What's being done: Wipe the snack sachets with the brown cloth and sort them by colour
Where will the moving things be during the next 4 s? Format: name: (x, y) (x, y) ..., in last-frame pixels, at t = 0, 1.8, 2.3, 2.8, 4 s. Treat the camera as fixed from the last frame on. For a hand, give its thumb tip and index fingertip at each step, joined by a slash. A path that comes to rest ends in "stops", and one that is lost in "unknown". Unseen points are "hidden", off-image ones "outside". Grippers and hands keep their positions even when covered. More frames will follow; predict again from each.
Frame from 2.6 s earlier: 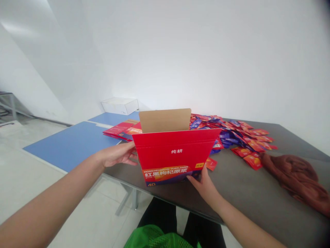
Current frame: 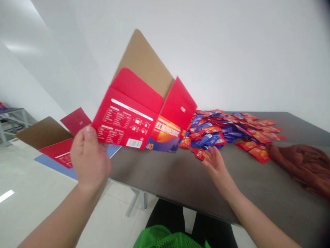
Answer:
red cardboard box with logo flap: (142, 107) (163, 168) (159, 171) (80, 140) (74, 146)
left hand: (111, 134)/(118, 130) (135, 153)/(149, 155) (127, 164)/(131, 163) (61, 161)/(65, 158) (80, 142)/(75, 138)

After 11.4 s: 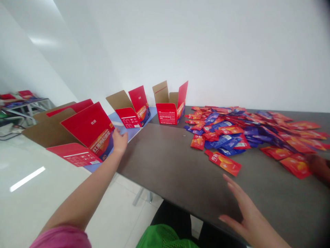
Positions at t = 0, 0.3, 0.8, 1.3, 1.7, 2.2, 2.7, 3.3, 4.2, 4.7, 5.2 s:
red cardboard box with logo flap: (78, 139) (79, 136) (94, 128) (102, 106) stops
smaller red cardboard box: (171, 107) (171, 107) (171, 107) (171, 107) (171, 107) (170, 103) (170, 105) (125, 111) (95, 136) stops
left hand: (129, 132)/(120, 128) (94, 145)/(60, 144) (98, 129)/(87, 128) (144, 125)/(138, 115) (179, 108)/(171, 99) (177, 105)/(172, 108) (178, 108)/(175, 108) (113, 124)/(111, 127) (102, 139)/(93, 135) (69, 144)/(75, 143) (68, 154)/(77, 152)
right hand: (223, 211)/(227, 184) (219, 214)/(220, 189) (219, 210)/(219, 185) (218, 209)/(214, 186) (219, 207)/(214, 184) (218, 206)/(214, 183) (219, 206)/(216, 183) (217, 209)/(211, 188) (217, 210)/(213, 189) (208, 199)/(203, 174) (147, 139)/(151, 128)

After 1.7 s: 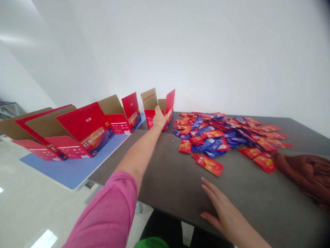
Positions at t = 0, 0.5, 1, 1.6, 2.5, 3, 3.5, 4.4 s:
smaller red cardboard box: (157, 110) (158, 111) (157, 112) (111, 119) (77, 146) stops
left hand: (167, 115)/(159, 106) (165, 112)/(161, 114) (166, 115)/(163, 115) (97, 133)/(96, 135) (85, 149)/(73, 145) (42, 156)/(50, 155) (40, 168)/(53, 165) (57, 165)/(68, 162)
right hand: (207, 209)/(201, 186) (206, 209)/(201, 186) (207, 208)/(202, 185) (205, 211)/(199, 191) (205, 212)/(200, 191) (196, 203)/(190, 178) (135, 146)/(140, 135) (112, 151)/(111, 140)

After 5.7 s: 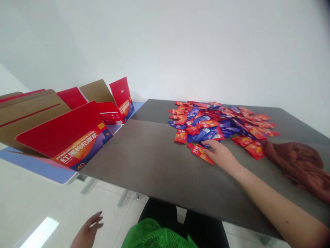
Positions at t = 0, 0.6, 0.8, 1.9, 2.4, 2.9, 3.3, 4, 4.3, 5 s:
brown cloth: (300, 164) (300, 164) (300, 164) (198, 142) (198, 146) (214, 149) (203, 170) (208, 151) (205, 149) (202, 151)
red snack sachet: (202, 153) (199, 158) (204, 158) hidden hidden (204, 153) (188, 139) (200, 161) hidden hidden
left hand: (100, 221)/(103, 215) (204, 163)/(204, 163) (207, 154)/(209, 157) (203, 149)/(203, 145) (200, 145)/(199, 143) (202, 144)/(203, 143) (185, 134)/(185, 135) (201, 147)/(201, 146) (196, 142)/(195, 142) (199, 145)/(199, 144)
right hand: (203, 148)/(199, 144) (204, 167)/(202, 161) (205, 175)/(204, 161) (201, 153)/(203, 147) (201, 160)/(205, 154) (213, 147)/(213, 138) (200, 165)/(193, 153) (205, 154)/(208, 153) (204, 155)/(208, 154) (198, 158)/(202, 157)

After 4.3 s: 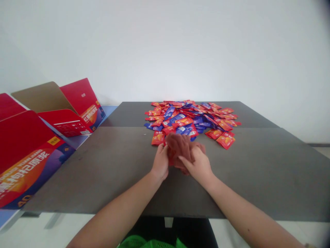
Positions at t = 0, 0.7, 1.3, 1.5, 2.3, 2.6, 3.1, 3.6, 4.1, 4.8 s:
brown cloth: (180, 149) (179, 152) (186, 149) (182, 166) (190, 152) (189, 151) (188, 152) (191, 150) (180, 153) (179, 152)
red snack sachet: hidden hidden (178, 151) (164, 146) (116, 154) (116, 160) stops
red snack sachet: (158, 138) (158, 138) (158, 138) (158, 138) (158, 138) (158, 138) (159, 146) (172, 151) hidden hidden
left hand: (170, 144)/(171, 144) (174, 147)/(175, 144) (176, 145)/(175, 141) (163, 140)/(163, 138) (126, 155)/(121, 146) (148, 144)/(140, 134) (160, 149)/(157, 145) (170, 149)/(173, 145) (175, 154)/(180, 152) (175, 153)/(180, 151)
right hand: (179, 156)/(184, 154) (175, 160)/(179, 158) (182, 152)/(179, 145) (182, 164)/(175, 157) (193, 146)/(187, 142) (193, 145)/(188, 142) (191, 145)/(185, 141) (187, 152)/(193, 142) (177, 160)/(176, 157) (176, 160)/(176, 159)

